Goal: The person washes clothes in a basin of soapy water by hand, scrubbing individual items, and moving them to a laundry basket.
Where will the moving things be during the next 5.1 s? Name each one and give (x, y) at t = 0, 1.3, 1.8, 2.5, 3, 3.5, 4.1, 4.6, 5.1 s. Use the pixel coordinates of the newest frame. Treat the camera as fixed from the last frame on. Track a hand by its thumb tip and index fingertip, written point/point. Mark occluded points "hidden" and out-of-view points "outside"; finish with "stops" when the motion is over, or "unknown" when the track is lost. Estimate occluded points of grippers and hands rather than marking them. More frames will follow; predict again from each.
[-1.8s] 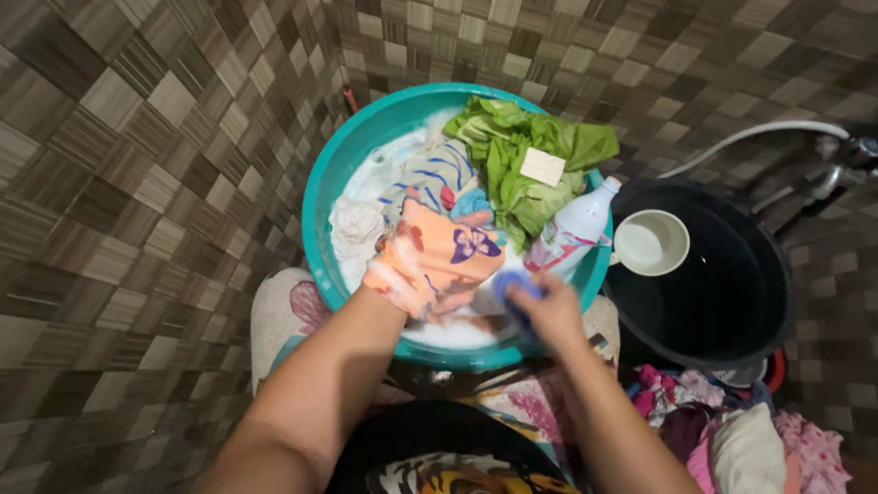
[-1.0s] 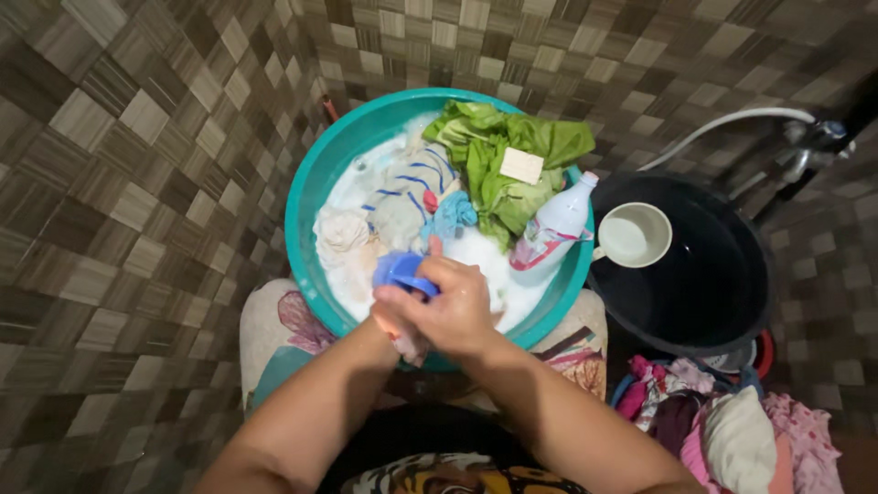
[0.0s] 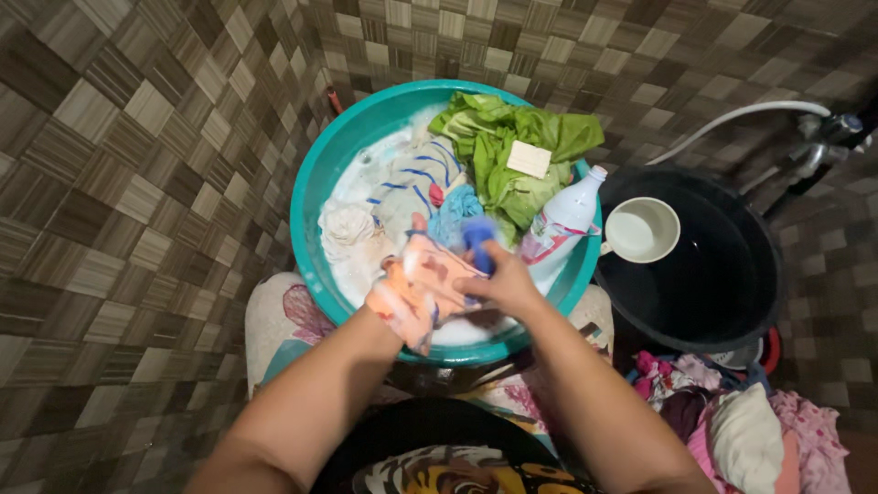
orange butterfly-print garment: (418, 288) (449, 242) (441, 252) (409, 268) (438, 256) (431, 250) (445, 267) (456, 270) (426, 300)
blue scrub brush: (479, 243) (412, 269) (409, 272) (506, 260) (390, 315) (404, 288) (484, 247) (538, 220) (432, 277)
left hand: (398, 238)/(448, 233) (400, 243)/(450, 241) (404, 240)/(449, 234) (387, 214)/(436, 219) (419, 215)/(459, 219) (415, 241)/(422, 223) (377, 201)/(465, 214) (448, 214)/(512, 218) (457, 255)/(492, 240)
right hand: (468, 273)/(475, 259) (416, 278)/(432, 256) (410, 285)/(427, 265) (497, 262)/(501, 246) (395, 323)/(415, 300) (406, 305)/(421, 273) (510, 249)/(482, 244) (531, 208)/(537, 199) (412, 295)/(441, 281)

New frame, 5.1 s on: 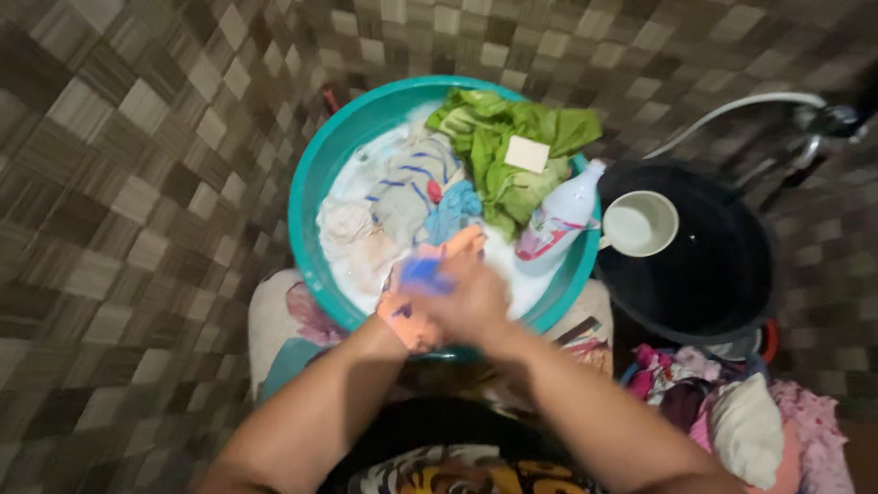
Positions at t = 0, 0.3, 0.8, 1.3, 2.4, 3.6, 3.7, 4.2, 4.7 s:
orange butterfly-print garment: (418, 299) (412, 303) (426, 277) (432, 281) (404, 303) (435, 285) (438, 292) (414, 272) (418, 304)
blue scrub brush: (424, 276) (456, 241) (488, 217) (552, 205) (425, 257) (532, 246) (541, 248) (535, 258) (459, 248)
left hand: (448, 253)/(483, 237) (457, 260)/(479, 252) (409, 240)/(454, 227) (397, 258)/(443, 253) (408, 260)/(453, 241) (410, 252)/(452, 247) (407, 289)/(445, 289) (411, 239)/(456, 223) (423, 259)/(468, 243)
right hand: (404, 295)/(433, 279) (438, 261)/(460, 253) (493, 222)/(481, 220) (548, 214)/(541, 199) (410, 282)/(427, 270) (514, 270)/(505, 248) (523, 255)/(518, 236) (530, 240)/(536, 243) (436, 268)/(450, 257)

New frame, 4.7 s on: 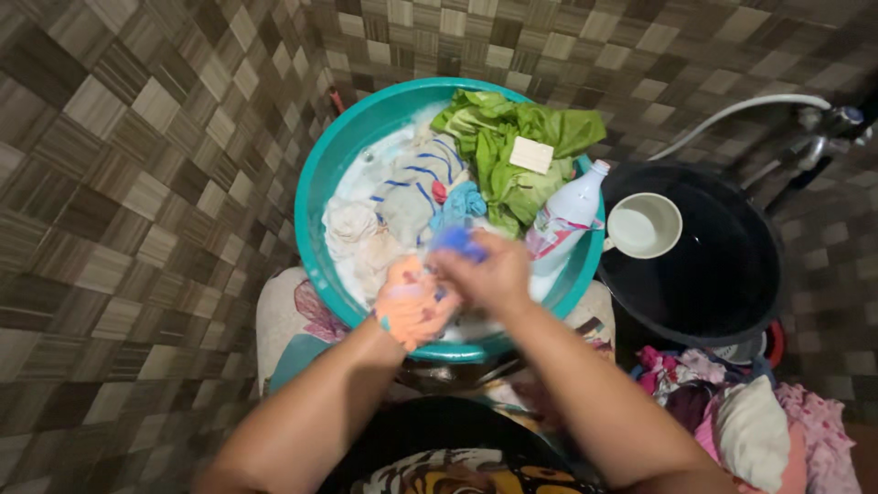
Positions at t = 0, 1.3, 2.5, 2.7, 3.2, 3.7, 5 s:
orange butterfly-print garment: (416, 302) (446, 283) (420, 285) (414, 280) (429, 264) (449, 263) (418, 293)
blue scrub brush: (457, 246) (584, 226) (478, 242) (467, 246) (508, 241) (570, 212) (488, 232)
left hand: (421, 257)/(467, 241) (401, 264)/(436, 274) (421, 242)/(463, 244) (416, 230)/(460, 232) (385, 220)/(449, 216) (394, 220)/(445, 237) (425, 267)/(450, 259)
right hand: (434, 266)/(449, 255) (572, 229)/(583, 223) (449, 252)/(462, 244) (447, 264)/(464, 259) (505, 228)/(497, 233) (554, 227)/(555, 210) (462, 239)/(477, 236)

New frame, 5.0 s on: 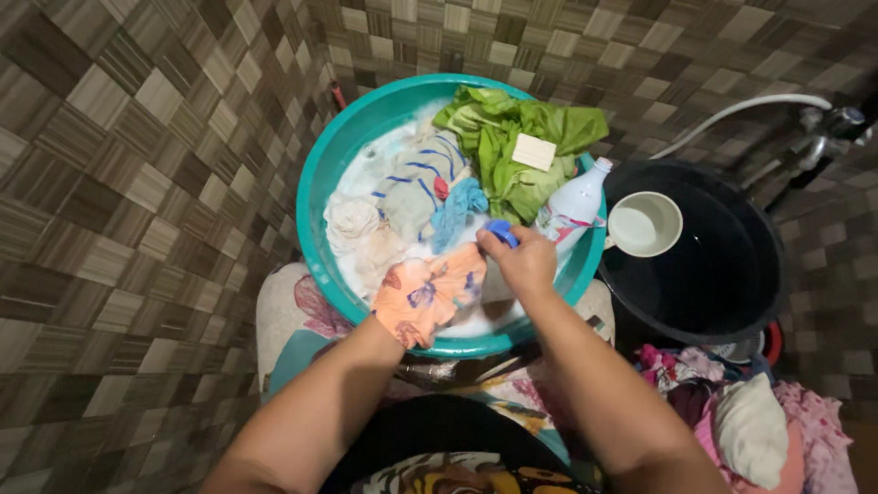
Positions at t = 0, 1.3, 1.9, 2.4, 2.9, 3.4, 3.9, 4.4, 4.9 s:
orange butterfly-print garment: (428, 292) (398, 229) (436, 278) (427, 235) (439, 271) (447, 282) (426, 260) (427, 281) (445, 234)
blue scrub brush: (501, 233) (504, 205) stops
left hand: (436, 267)/(461, 260) (372, 185)/(400, 191) (430, 244)/(446, 251) (334, 208)/(395, 213) (336, 218)/(405, 221) (437, 312)/(434, 308) (412, 232)/(446, 237) (425, 253)/(451, 264) (326, 201)/(395, 204)
right hand: (474, 240)/(489, 237) (414, 255)/(423, 230) (441, 246)/(437, 242) (506, 218)/(501, 229) (516, 230)/(511, 231) (487, 253)/(502, 242) (412, 284)/(426, 244) (414, 283)/(422, 260) (545, 214)/(528, 219)

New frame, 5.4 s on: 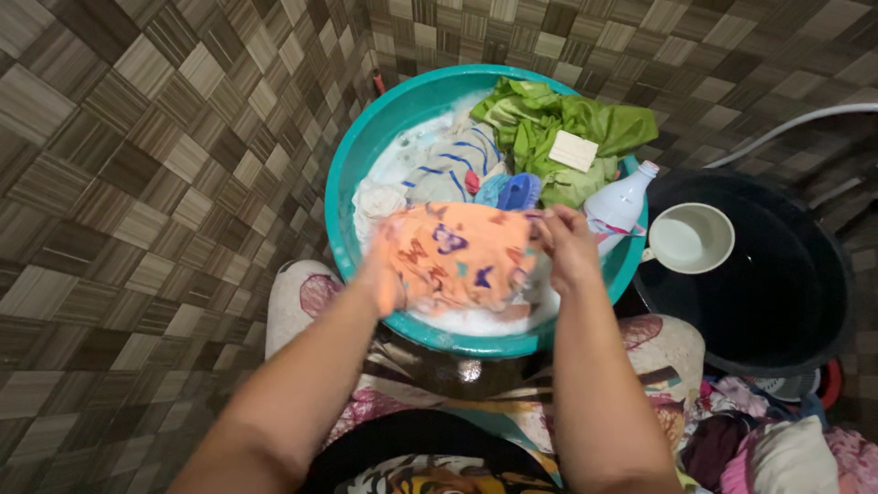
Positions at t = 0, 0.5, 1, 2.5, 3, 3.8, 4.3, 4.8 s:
orange butterfly-print garment: (456, 257) (451, 243) (442, 277) (456, 248) (470, 247) (535, 252) (483, 276) (473, 290)
left hand: (393, 221)/(437, 232) (449, 262)/(447, 242) (445, 245)/(469, 256) (358, 203)/(428, 213) (451, 260)/(441, 250) (508, 234)/(538, 236) (440, 309)/(467, 298) (450, 330)/(459, 314)
right hand: (550, 214)/(552, 209) (441, 252)/(479, 205) (416, 273)/(418, 264) (537, 228)/(539, 216) (460, 250)/(458, 212) (500, 244)/(494, 213) (530, 315)/(516, 289) (483, 305)/(498, 296)

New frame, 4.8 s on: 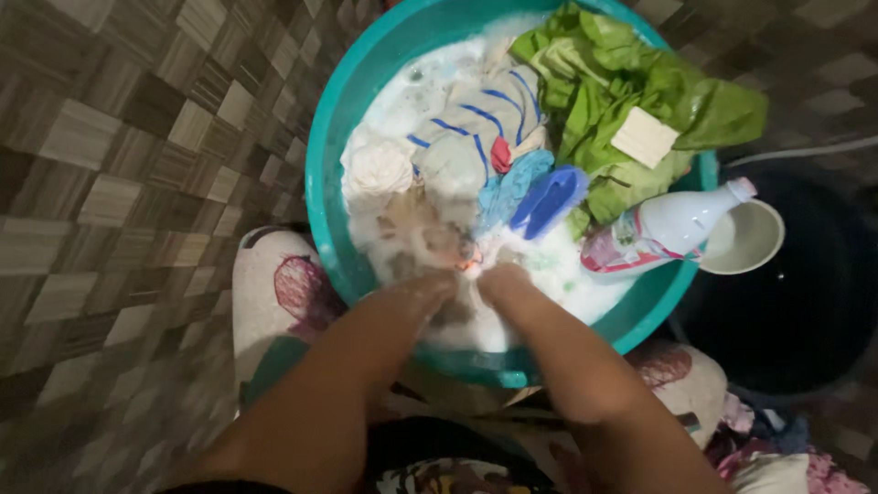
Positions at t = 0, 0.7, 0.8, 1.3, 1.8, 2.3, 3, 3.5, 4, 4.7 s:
orange butterfly-print garment: (469, 261) (487, 249) (501, 248) (527, 268) (629, 188) (580, 289) (569, 235) (434, 284) (634, 347) outside
left hand: (441, 306)/(451, 287) (442, 262)/(454, 245) (445, 250)/(460, 230) (566, 181)/(537, 168) (560, 219)/(591, 141) (581, 318)/(617, 298) (559, 211)/(541, 226) (487, 227)/(476, 234) (576, 320)/(567, 337) outside
right hand: (478, 277)/(493, 266) (523, 279)/(533, 243) (548, 265)/(563, 222) (528, 267)/(565, 153) (735, 181)/(715, 167) (603, 230)/(550, 212) (592, 228)/(584, 229) (419, 315)/(448, 318) (702, 363)/(703, 330) outside

